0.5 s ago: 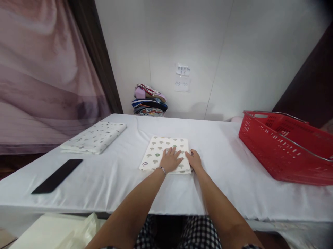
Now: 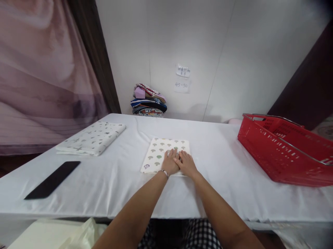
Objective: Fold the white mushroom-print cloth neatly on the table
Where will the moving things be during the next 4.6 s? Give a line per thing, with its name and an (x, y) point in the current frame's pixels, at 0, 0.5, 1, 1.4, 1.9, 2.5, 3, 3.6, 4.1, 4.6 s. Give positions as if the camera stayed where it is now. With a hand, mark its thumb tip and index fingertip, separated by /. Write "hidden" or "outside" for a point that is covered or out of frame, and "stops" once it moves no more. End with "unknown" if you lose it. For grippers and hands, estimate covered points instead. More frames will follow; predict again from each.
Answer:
white mushroom-print cloth: (166, 154) (167, 156) (167, 156) (167, 156) (167, 156) (167, 156) (167, 156) (169, 156) (175, 160) (176, 159)
right hand: (175, 159)/(178, 152) (171, 161)/(176, 153) (168, 150)/(174, 144) (173, 149)/(181, 143) (166, 145)/(172, 141) (172, 145)/(178, 140) (165, 157)/(170, 149) (170, 164)/(170, 158) (181, 168)/(178, 163) (171, 180)/(169, 173)

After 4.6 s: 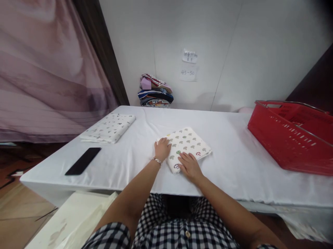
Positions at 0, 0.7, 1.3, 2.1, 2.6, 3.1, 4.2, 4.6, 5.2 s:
left hand: (170, 144)/(171, 141) (178, 146)/(179, 148) (175, 144)/(176, 146) (176, 147)/(177, 148) (176, 145)/(177, 146) (177, 146)/(178, 148) (173, 140)/(173, 140) (167, 138)/(165, 138) (170, 150)/(166, 150)
right hand: (179, 165)/(177, 158) (179, 164)/(176, 158) (180, 164)/(177, 158) (179, 165)/(177, 158) (179, 164)/(177, 159) (180, 164)/(177, 159) (180, 164)/(177, 158) (180, 172)/(177, 163) (196, 160)/(189, 155)

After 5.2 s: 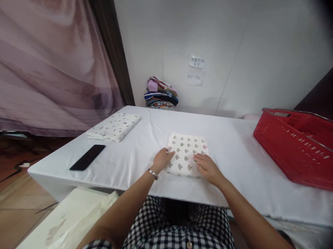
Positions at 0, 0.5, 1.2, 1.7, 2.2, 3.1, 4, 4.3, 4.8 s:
left hand: (173, 152)/(169, 152) (173, 149)/(169, 149) (172, 138)/(168, 139) (172, 135)/(170, 137) (173, 136)/(169, 137) (173, 157)/(167, 150) (169, 156)/(165, 153) stops
right hand: (199, 164)/(192, 159) (185, 164)/(184, 157) (186, 161)/(184, 154) (196, 139)/(199, 136) (194, 141)/(196, 137) (183, 159)/(184, 151) (176, 162)/(175, 154) (176, 157)/(173, 150) (170, 149)/(170, 143)

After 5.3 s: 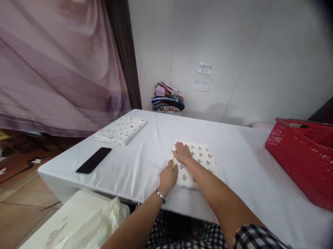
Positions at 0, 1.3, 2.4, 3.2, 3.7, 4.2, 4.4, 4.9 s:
white mushroom-print cloth: (195, 163) (194, 162) (194, 162) (194, 163) (193, 162) (190, 157) (194, 149) (192, 144)
left hand: (175, 166)/(172, 161) (185, 159)/(182, 152) (185, 159)/(182, 152) (189, 162)/(185, 154) (193, 184)/(199, 170) (185, 167)/(191, 157) (187, 151)/(192, 144) (198, 133)/(196, 127)
right hand: (173, 150)/(174, 144) (207, 148)/(208, 144) (207, 146)/(207, 149) (208, 154)/(208, 160) (209, 153)/(204, 154) (213, 153)/(208, 156) (210, 163)/(216, 154) (222, 162)/(223, 156)

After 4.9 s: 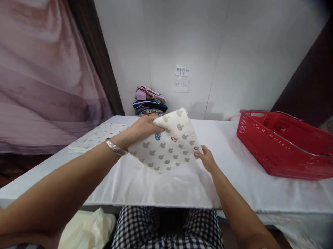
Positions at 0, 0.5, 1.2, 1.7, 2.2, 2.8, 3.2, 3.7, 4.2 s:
white mushroom-print cloth: (165, 142) (171, 156) (169, 155) stops
left hand: (165, 130)/(165, 125) (156, 150)/(154, 152) (153, 153)/(148, 153) (179, 154)/(179, 153) (188, 147)/(185, 144) (185, 148)/(186, 147) (185, 147)/(187, 146) (188, 151)/(185, 150) (187, 150)/(187, 151)
right hand: (195, 154)/(197, 149) (187, 146)/(189, 141) (186, 152)/(189, 147) (189, 148)/(190, 150) (188, 144)/(187, 146) (188, 142)/(187, 143) (188, 142)/(186, 143) (189, 147)/(190, 149) (189, 152)/(190, 150)

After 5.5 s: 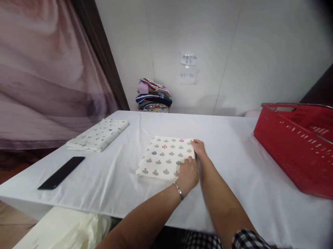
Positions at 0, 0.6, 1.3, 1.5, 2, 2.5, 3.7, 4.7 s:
left hand: (195, 170)/(194, 164) (197, 195)/(199, 178) (143, 174)/(146, 163) (142, 172)/(145, 162) (140, 165)/(143, 155) (162, 158)/(159, 148) (161, 157)/(159, 148) (158, 161)/(155, 152)
right hand: (192, 142)/(190, 144) (192, 141)/(193, 138) (172, 183)/(172, 165) (174, 181)/(173, 166) (174, 181)/(171, 167) (162, 173)/(165, 159) (189, 156)/(194, 156) (188, 149)/(191, 153)

